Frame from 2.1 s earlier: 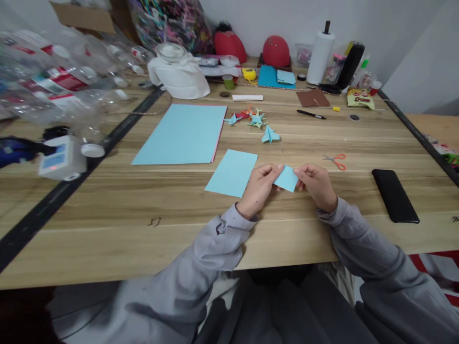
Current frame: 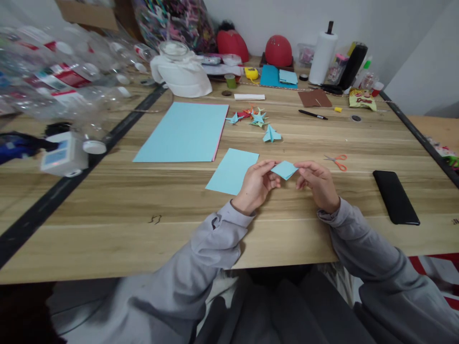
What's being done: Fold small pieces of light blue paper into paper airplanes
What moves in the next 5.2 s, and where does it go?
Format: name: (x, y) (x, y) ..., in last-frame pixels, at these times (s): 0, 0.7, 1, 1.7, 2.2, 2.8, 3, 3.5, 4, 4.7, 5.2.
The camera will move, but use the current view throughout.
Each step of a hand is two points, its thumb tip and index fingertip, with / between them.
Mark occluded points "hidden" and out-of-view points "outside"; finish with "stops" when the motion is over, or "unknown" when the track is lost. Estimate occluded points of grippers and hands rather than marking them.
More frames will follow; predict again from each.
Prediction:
left hand: (279, 163)/(280, 162) (287, 171)/(281, 166) (289, 173)/(282, 160) (289, 174)/(283, 160) (292, 174)/(284, 160) (293, 175)/(287, 170) (294, 175)/(286, 171) (296, 178)/(288, 172) (298, 184)/(289, 178) (295, 187)/(288, 184) (301, 184)/(295, 185)

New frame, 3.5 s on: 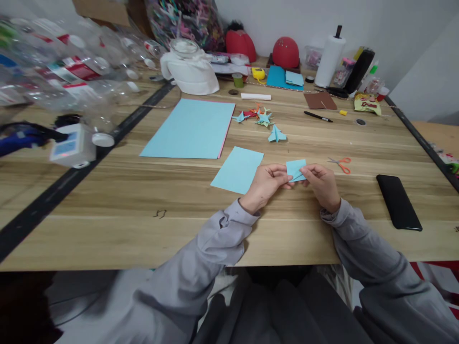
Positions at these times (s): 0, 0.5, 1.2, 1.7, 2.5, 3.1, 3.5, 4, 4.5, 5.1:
left hand: (300, 178)/(292, 172) (302, 184)/(293, 178) (299, 187)/(292, 185) (305, 185)/(298, 186) (302, 183)/(299, 188) (302, 184)/(299, 190) (301, 187)/(298, 190) (299, 182)/(301, 183) (306, 183)/(299, 185) (308, 185)/(300, 192)
right hand: (299, 169)/(300, 173) (299, 168)/(304, 172) (299, 169)/(305, 171) (298, 171)/(304, 173) (300, 170)/(301, 173) (297, 173)/(301, 172) (299, 170)/(303, 170) (299, 171)/(303, 171) (292, 179)/(299, 181) (299, 170)/(304, 184)

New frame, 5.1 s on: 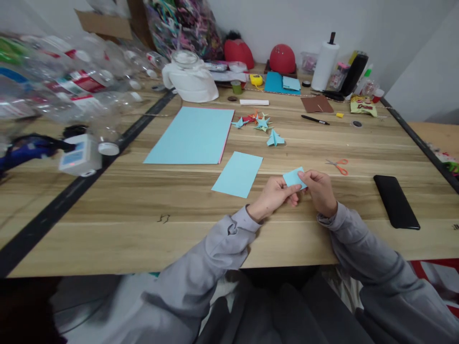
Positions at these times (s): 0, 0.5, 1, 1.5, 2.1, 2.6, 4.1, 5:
left hand: (307, 187)/(298, 194) (306, 189)/(302, 196) (300, 186)/(295, 191) (301, 183)/(287, 184) (296, 171)/(284, 186) (288, 160)/(282, 180) (294, 171)/(291, 174) (295, 169)/(292, 176)
right hand: (297, 173)/(302, 186) (300, 171)/(304, 186) (299, 171)/(305, 185) (286, 189)/(291, 191) (283, 194)/(290, 192) (284, 194)/(291, 193) (297, 178)/(293, 169) (293, 180)/(291, 177)

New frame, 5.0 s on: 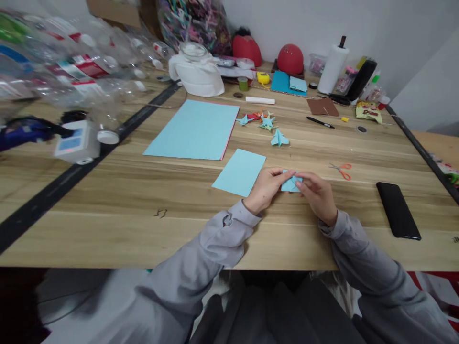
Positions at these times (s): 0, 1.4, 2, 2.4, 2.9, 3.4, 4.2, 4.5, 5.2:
left hand: (299, 171)/(295, 178) (299, 179)/(295, 182) (298, 174)/(292, 184) (298, 175)/(291, 181) (300, 177)/(292, 181) (300, 180)/(293, 183) (300, 182)/(293, 183) (298, 174)/(290, 183) (301, 179)/(293, 185)
right hand: (296, 182)/(293, 178) (291, 186)/(292, 189) (290, 186)/(293, 188) (292, 184)/(292, 189) (291, 185)/(294, 190) (291, 185)/(294, 191) (291, 186)/(297, 192) (291, 186)/(297, 191) (300, 176)/(301, 183)

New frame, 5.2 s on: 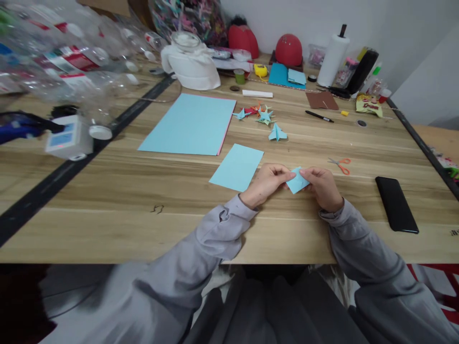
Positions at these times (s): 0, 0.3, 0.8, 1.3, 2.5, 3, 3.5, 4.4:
left hand: (299, 174)/(291, 180) (303, 178)/(293, 185) (302, 183)/(296, 187) (294, 186)/(291, 187) (305, 188)/(294, 193) (305, 186)/(292, 191) (302, 177)/(292, 184) (299, 180)/(294, 182)

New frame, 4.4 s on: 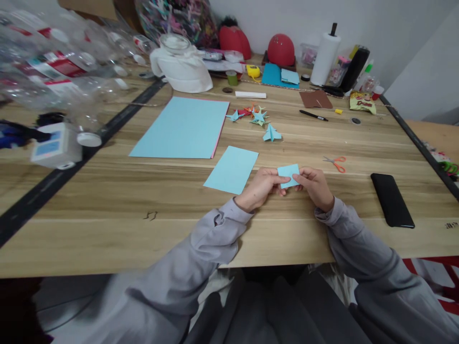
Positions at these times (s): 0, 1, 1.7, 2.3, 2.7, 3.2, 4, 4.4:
small folded light blue paper: (289, 176) (296, 175) (291, 173) (290, 174) (295, 184) (296, 189) (298, 189) (293, 176)
left hand: (294, 180)/(289, 182) (301, 187)/(294, 191) (300, 180)/(292, 186) (300, 182)/(292, 189) (304, 193)/(295, 197) (303, 194)/(293, 201) (304, 190)/(291, 197) (299, 180)/(289, 186)
right hand: (289, 175)/(293, 181) (293, 169)/(297, 178) (286, 176)/(296, 182) (299, 163)/(300, 186) (284, 178)/(296, 184) (284, 182)/(293, 184) (290, 176)/(299, 185) (291, 171)/(294, 180)

